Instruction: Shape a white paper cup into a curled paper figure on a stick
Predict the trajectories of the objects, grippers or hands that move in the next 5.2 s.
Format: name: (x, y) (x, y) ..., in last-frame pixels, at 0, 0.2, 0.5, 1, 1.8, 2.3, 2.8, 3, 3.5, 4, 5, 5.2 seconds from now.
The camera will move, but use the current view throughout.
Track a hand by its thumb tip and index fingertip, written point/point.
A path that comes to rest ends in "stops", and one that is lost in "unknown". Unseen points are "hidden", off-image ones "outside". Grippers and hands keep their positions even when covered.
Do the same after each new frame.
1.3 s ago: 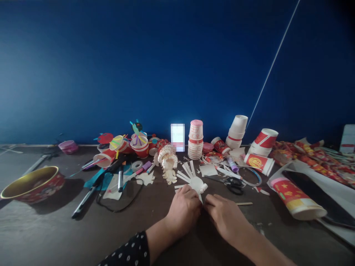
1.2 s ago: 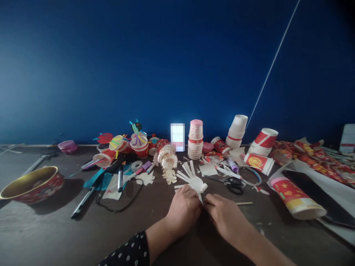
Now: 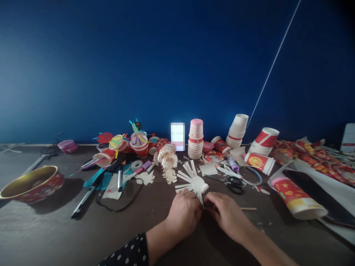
thin wooden stick: (246, 208) (248, 211) (248, 211) (247, 211) (245, 206) (245, 206) (245, 206) (245, 206) (243, 205) (243, 204) (240, 201) (239, 201)
left hand: (199, 209)/(200, 213) (196, 208)/(199, 210) (194, 208)/(199, 213) (197, 210)/(199, 215) (199, 213)/(203, 217) (198, 215)/(200, 218) (198, 213)/(203, 216) (200, 212)/(202, 216) (197, 213)/(203, 214) (200, 210)/(201, 217) (193, 213)/(200, 204) (196, 211)/(202, 206)
right hand: (211, 207)/(207, 210) (211, 207)/(205, 210) (209, 208)/(207, 215) (209, 207)/(206, 216) (211, 212)/(210, 220) (210, 211)/(208, 218) (212, 209)/(209, 218) (214, 210)/(212, 220) (210, 207)/(205, 215) (215, 213)/(207, 219) (211, 211)/(205, 213) (210, 212)/(203, 211)

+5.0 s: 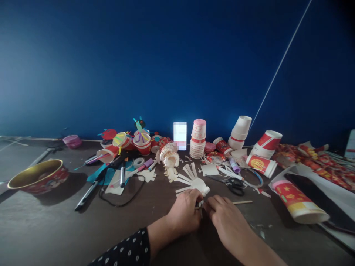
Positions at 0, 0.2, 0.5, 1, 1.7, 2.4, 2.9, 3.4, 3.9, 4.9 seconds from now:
thin wooden stick: (240, 202) (240, 202) (240, 201) (241, 201) (240, 199) (239, 198) (240, 197) (238, 197) (239, 197) (236, 194)
left hand: (193, 212)/(201, 203) (196, 210)/(202, 205) (201, 205)/(204, 211) (201, 205)/(201, 212) (198, 210)/(202, 201) (191, 205)/(200, 200) (198, 202)/(201, 206) (199, 200)/(198, 207) (197, 201)/(199, 200) (199, 196)/(199, 201)
right hand: (211, 211)/(205, 213) (211, 211)/(203, 211) (212, 209)/(204, 209) (221, 210)/(205, 201) (218, 209)/(211, 210) (216, 204)/(209, 205) (216, 203)/(209, 200) (220, 208)/(206, 197) (219, 210)/(207, 205) (218, 207)/(206, 195)

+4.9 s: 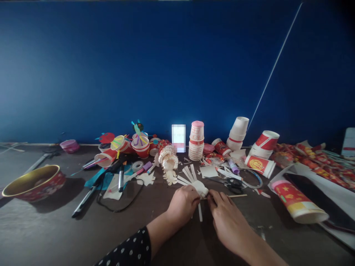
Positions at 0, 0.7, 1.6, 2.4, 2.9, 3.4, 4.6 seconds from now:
thin wooden stick: (236, 196) (236, 195) (240, 194) (213, 196) (216, 199) (214, 206) (213, 209)
left hand: (198, 198)/(199, 204) (199, 197)/(198, 200) (200, 197)/(199, 201) (201, 196)/(199, 201) (199, 196)/(199, 200) (200, 196)/(199, 199) (200, 213)/(200, 215)
right hand: (218, 210)/(206, 197) (218, 211)/(204, 195) (211, 193)/(208, 200) (222, 194)/(219, 202) (227, 196)/(225, 205) (221, 201)/(218, 209) (221, 205)/(219, 212)

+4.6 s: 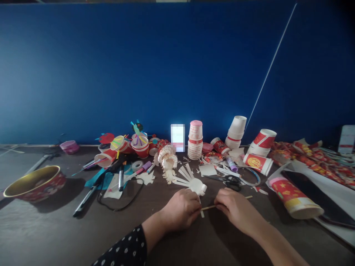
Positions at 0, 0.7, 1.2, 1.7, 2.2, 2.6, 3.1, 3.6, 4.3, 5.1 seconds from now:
thin wooden stick: (212, 206) (245, 201) (243, 204) (243, 205) (246, 205) (244, 206) stops
right hand: (220, 203)/(218, 210) (212, 208)/(211, 214) (206, 213)/(205, 220) (205, 214)/(206, 220) (210, 208)/(207, 212) (209, 211)/(205, 216) (208, 211)/(205, 216) (208, 213)/(205, 217) (208, 214)/(207, 219) (210, 216)/(207, 223)

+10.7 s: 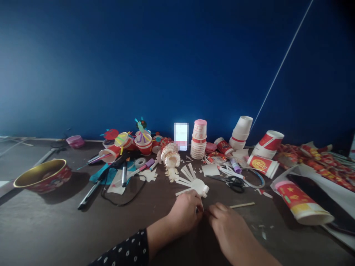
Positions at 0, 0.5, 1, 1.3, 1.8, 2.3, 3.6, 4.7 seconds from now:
right hand: (214, 218)/(207, 223) (213, 217)/(205, 220) (214, 216)/(205, 218) (215, 212)/(207, 216) (208, 212)/(204, 219) (211, 212)/(207, 219) (213, 214)/(210, 223) (213, 213)/(208, 220)

